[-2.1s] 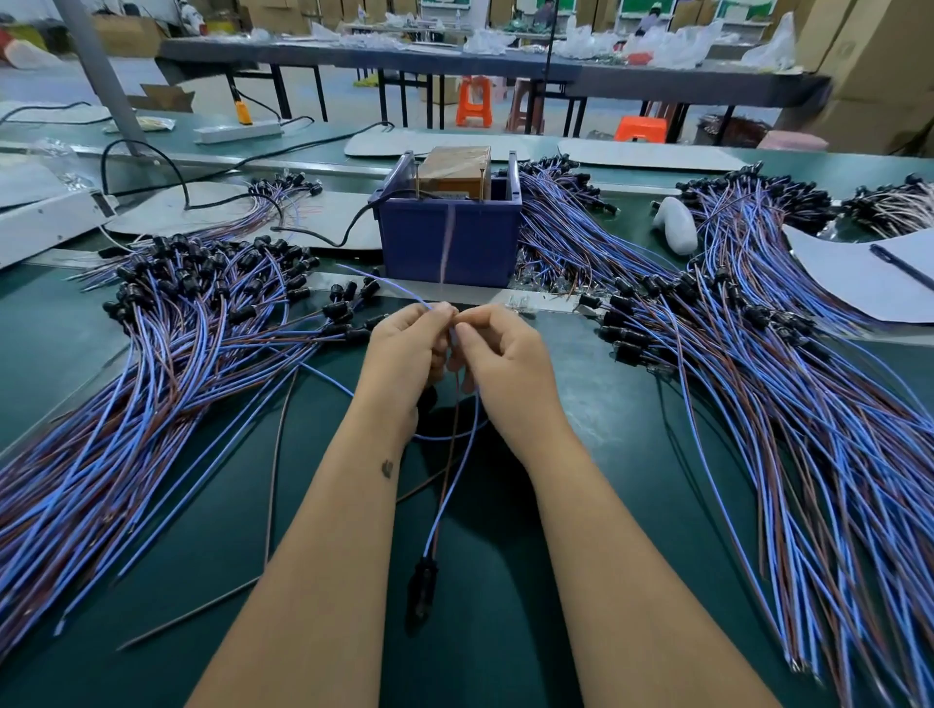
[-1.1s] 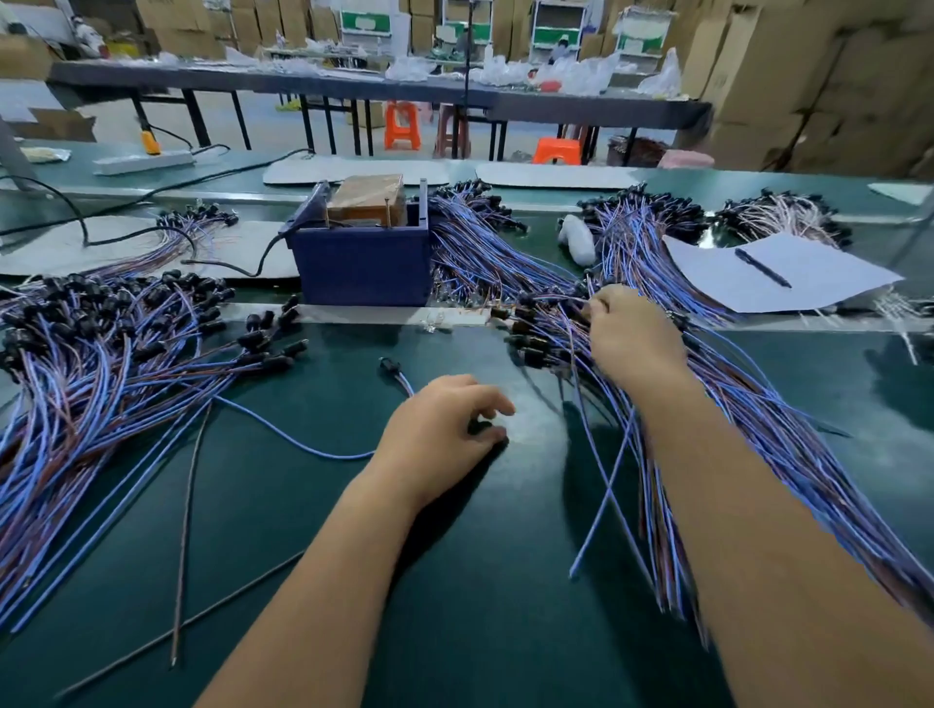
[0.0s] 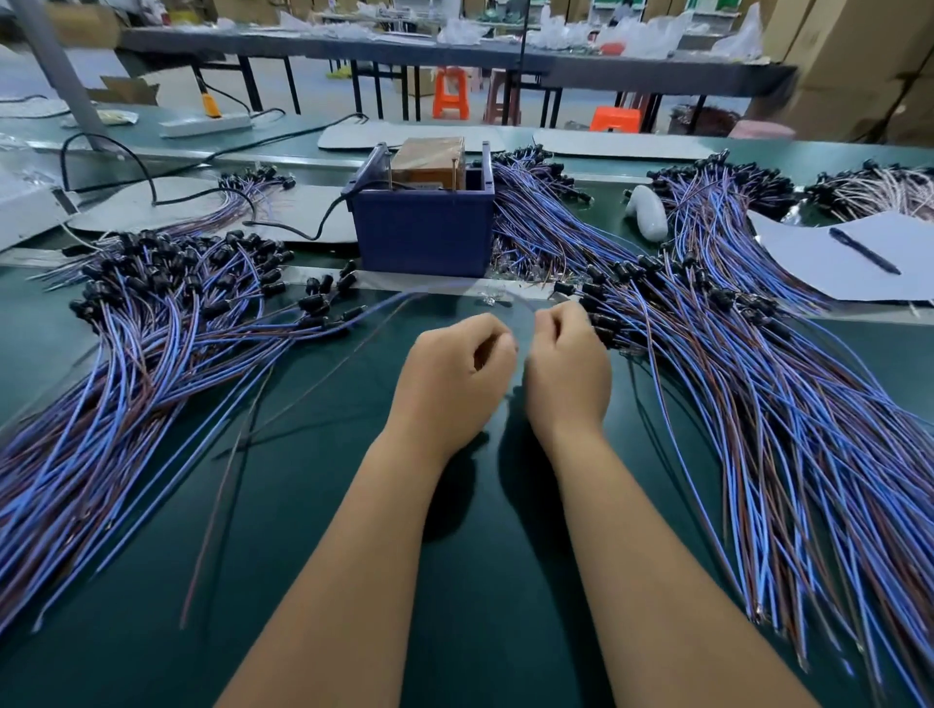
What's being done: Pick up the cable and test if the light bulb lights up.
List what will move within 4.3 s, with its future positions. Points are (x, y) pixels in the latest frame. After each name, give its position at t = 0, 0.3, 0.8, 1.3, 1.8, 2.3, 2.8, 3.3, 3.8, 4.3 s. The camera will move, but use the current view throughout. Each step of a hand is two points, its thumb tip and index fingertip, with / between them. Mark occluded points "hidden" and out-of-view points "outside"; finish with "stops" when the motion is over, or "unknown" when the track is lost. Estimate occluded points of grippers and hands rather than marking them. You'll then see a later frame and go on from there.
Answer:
blue and brown cable with bulb: (409, 298) (401, 273) (395, 323) (489, 325) (495, 369) (494, 363) (513, 351) (504, 347) (495, 345) (492, 345)
left hand: (499, 341)/(507, 356) (365, 289)/(396, 297) (371, 322)/(381, 295) (508, 333)/(524, 355) (378, 319)/(390, 303) (405, 302)/(431, 313) (390, 291)/(400, 298) (399, 295)/(414, 302) (378, 293)/(394, 298) (368, 288)/(384, 295)
right hand: (545, 313)/(537, 333) (453, 360)/(461, 375) (437, 399)/(446, 421) (498, 312)/(485, 320) (496, 330)/(509, 295) (504, 295)/(491, 288) (519, 293)/(513, 287) (505, 291)/(496, 284) (490, 293)/(481, 281) (483, 295)/(474, 282)

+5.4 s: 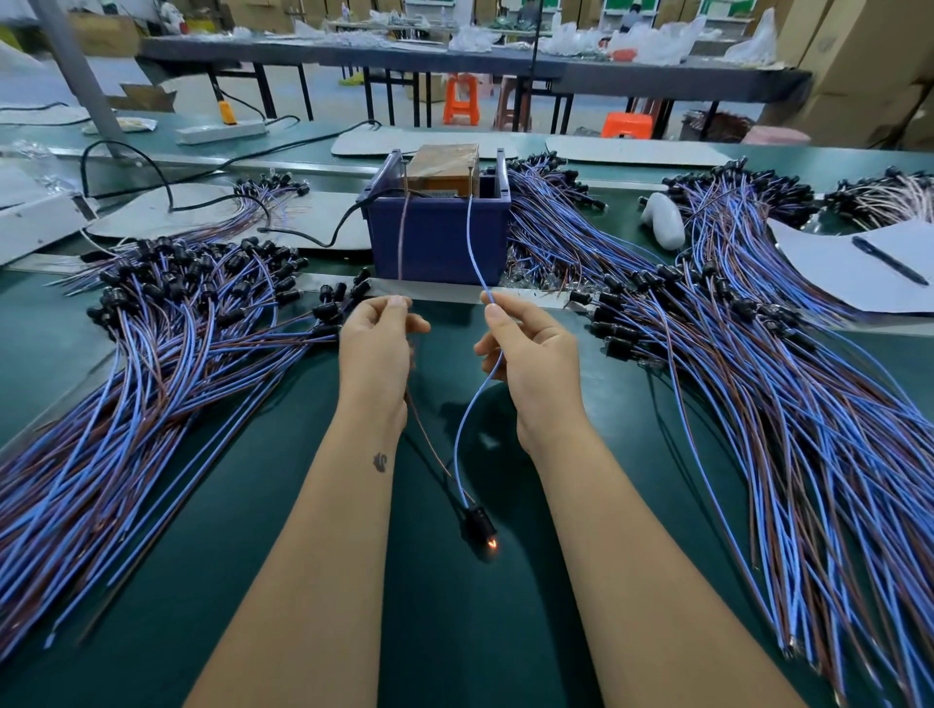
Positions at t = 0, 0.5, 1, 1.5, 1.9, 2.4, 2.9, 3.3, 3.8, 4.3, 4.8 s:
blue and brown cable with bulb: (499, 359) (457, 373) (447, 384) (525, 355) (706, 449) hidden hidden hidden hidden hidden hidden
blue and brown cable with bulb: hidden hidden hidden hidden hidden hidden hidden (269, 364) (435, 304) (452, 319) (464, 340)
left hand: (395, 299)/(410, 304) (445, 304)/(457, 324) (441, 302)/(440, 322) (521, 369)/(511, 376) (564, 413)/(584, 406) (548, 389)/(571, 395) (367, 350)/(368, 327) (397, 302)/(418, 315) (537, 344)/(536, 398) (426, 304)/(454, 318) (456, 315)/(485, 317)
right hand: (488, 310)/(477, 298) (448, 327)/(435, 320) (447, 344)/(437, 346) (561, 303)/(528, 322) (650, 312)/(655, 342) (620, 310)/(645, 269) (456, 347)/(445, 348) (477, 328)/(455, 332) (518, 310)/(504, 300) (456, 327)/(447, 327) (447, 332)/(435, 343)

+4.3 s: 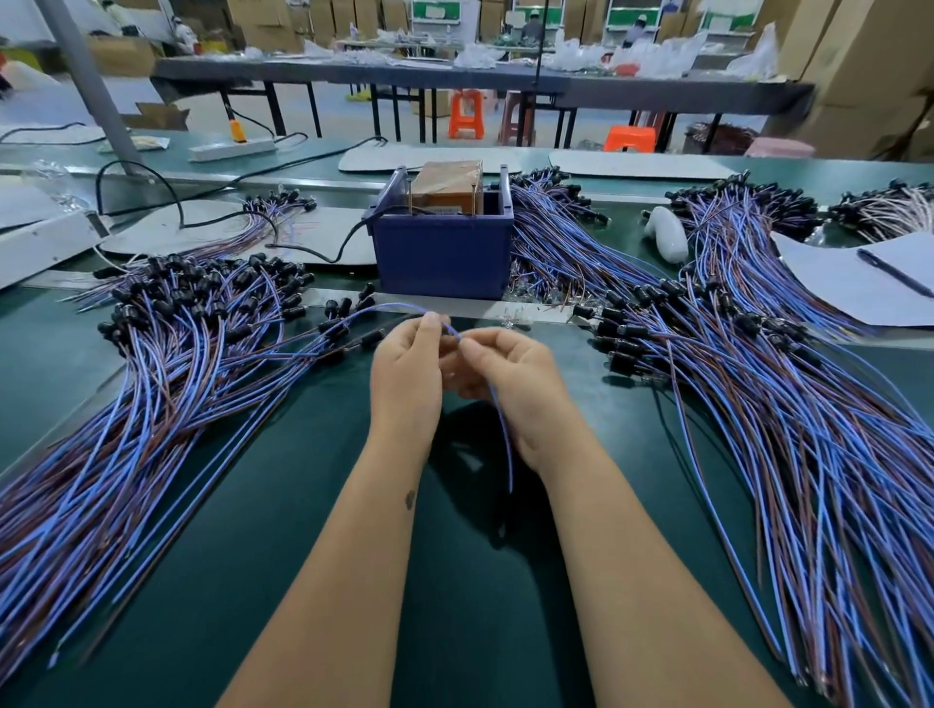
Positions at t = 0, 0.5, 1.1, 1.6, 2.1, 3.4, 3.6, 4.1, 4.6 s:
blue and brown cable with bulb: (455, 334) (468, 355) (492, 363) (507, 375) (507, 375) (498, 371) stops
left hand: (430, 320)/(457, 333) (459, 330)/(488, 333) (431, 326)/(447, 323) (378, 337)/(395, 323) (393, 336)/(410, 324) (398, 331)/(411, 320) stops
right hand: (459, 342)/(451, 343) (450, 347)/(439, 358) (491, 335)/(469, 340) (506, 339)/(493, 317) (506, 339)/(489, 315) (495, 353)/(471, 346) stops

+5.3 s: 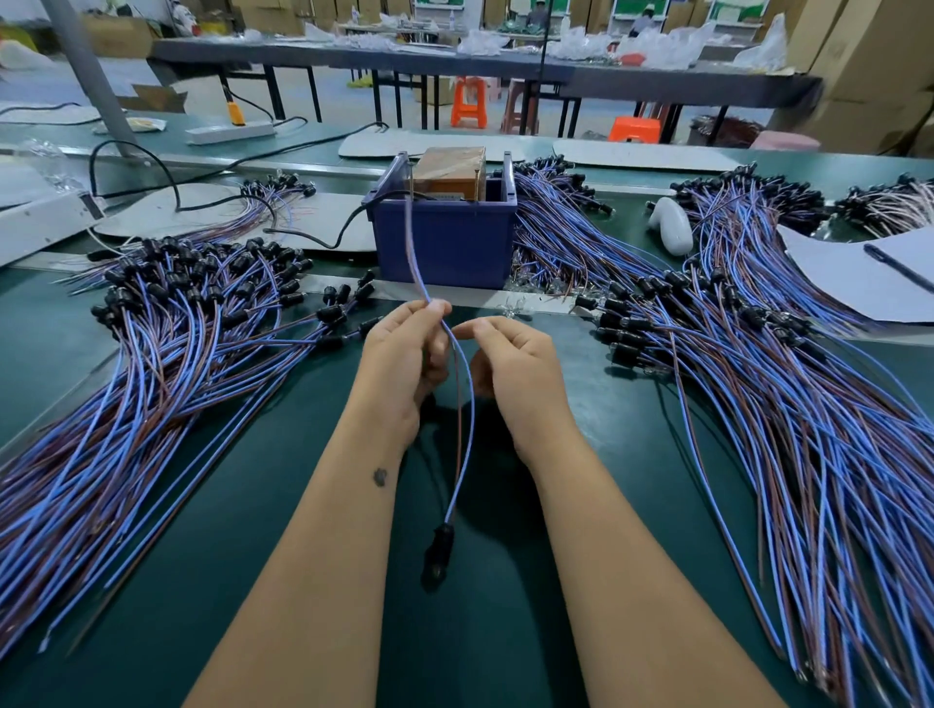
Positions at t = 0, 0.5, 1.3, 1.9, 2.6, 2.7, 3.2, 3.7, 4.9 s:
blue and brown cable with bulb: (463, 362) (495, 316) (653, 442) hidden hidden hidden hidden hidden hidden
blue and brown cable with bulb: hidden hidden hidden hidden hidden (225, 424) (270, 383) (363, 387) (511, 371)
left hand: (441, 307)/(449, 314) (459, 322)/(461, 326) (533, 416)/(574, 424) (534, 405)/(552, 417) (338, 359)/(324, 329) (341, 349)/(323, 330) (380, 294)/(387, 277) (565, 468)/(563, 491) (409, 313)/(430, 341)
right hand: (473, 328)/(451, 337) (533, 302)/(505, 301) (617, 312)/(598, 315) (551, 331)/(564, 291) (476, 358)/(456, 364) (476, 356)/(456, 362) (481, 347)/(456, 351) (502, 317)/(467, 327) (503, 344)/(503, 355)

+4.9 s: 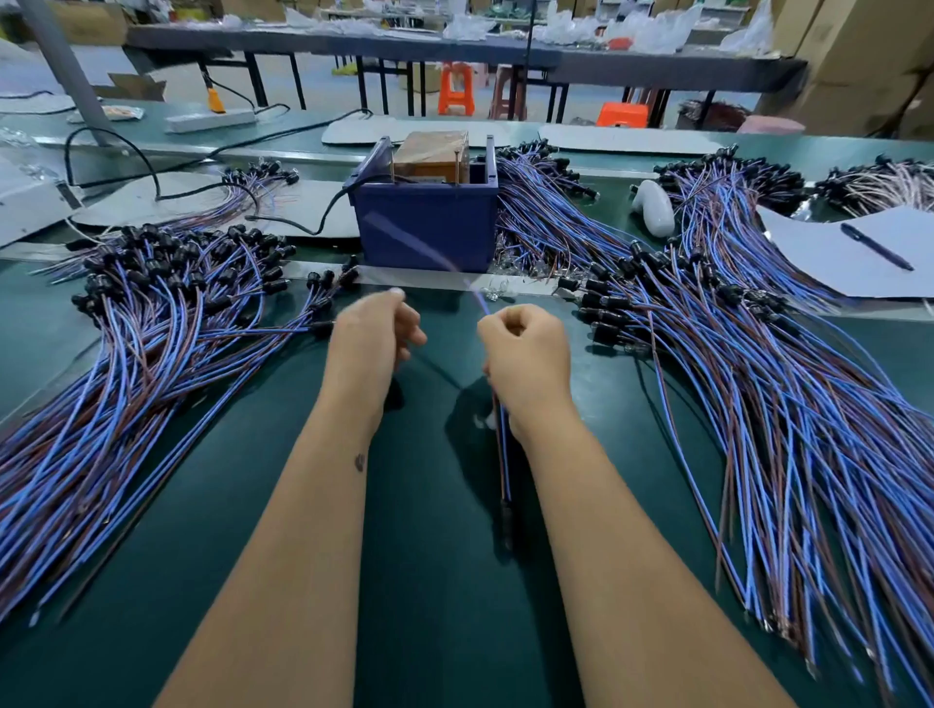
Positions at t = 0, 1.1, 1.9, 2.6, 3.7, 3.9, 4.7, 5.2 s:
blue and brown cable with bulb: (493, 350) (469, 343) (467, 344) (465, 345) (454, 351) (424, 353) (570, 376) hidden
left hand: (392, 296)/(412, 322) (408, 301)/(432, 301) (390, 304)/(417, 305) (370, 303)/(393, 296) (399, 298)/(422, 295) (429, 296)/(448, 300) (571, 386)/(589, 368) (564, 379)/(586, 381)
right hand: (485, 324)/(485, 334) (474, 313)/(466, 318) (476, 322)/(462, 307) (470, 327)/(457, 312) (458, 322)/(445, 306) (428, 336)/(410, 320) (574, 299)/(553, 323) (695, 279)/(741, 241)

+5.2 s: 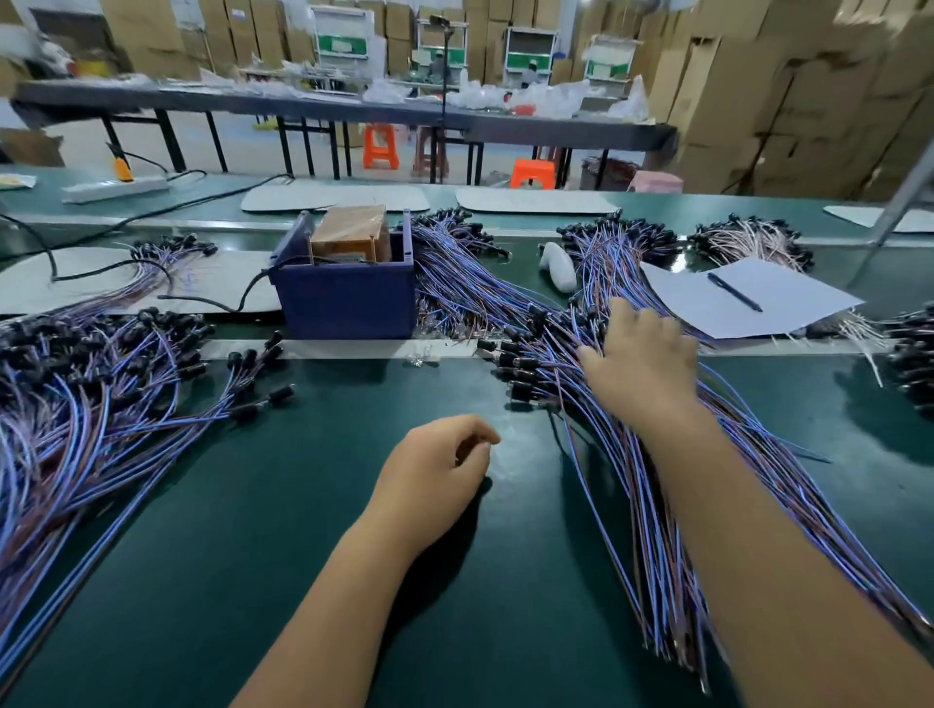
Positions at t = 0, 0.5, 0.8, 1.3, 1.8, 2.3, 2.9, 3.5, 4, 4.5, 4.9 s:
blue and brown cable with bulb: hidden hidden (142, 479) (291, 415) (416, 415) (376, 430) (387, 428) (413, 417) (420, 408) (428, 403) (429, 404)
left hand: (483, 443)/(501, 444) (267, 417)/(259, 380) (276, 397)/(277, 397) (388, 378)/(421, 422) (383, 386)/(396, 435) (357, 386)/(368, 381) (351, 391)/(367, 385) (314, 380)/(333, 372) (304, 385)/(324, 380) (279, 383)/(298, 372) (271, 381)/(288, 371)
right hand: (586, 341)/(619, 307) (358, 429)/(369, 400) (358, 428)/(367, 399) (405, 375)/(370, 403) (407, 389)/(401, 367) (367, 425)/(359, 411) (377, 403)/(364, 393) (408, 384)/(393, 373) (418, 382)/(404, 370) (426, 384)/(412, 372) (427, 387)/(413, 375)

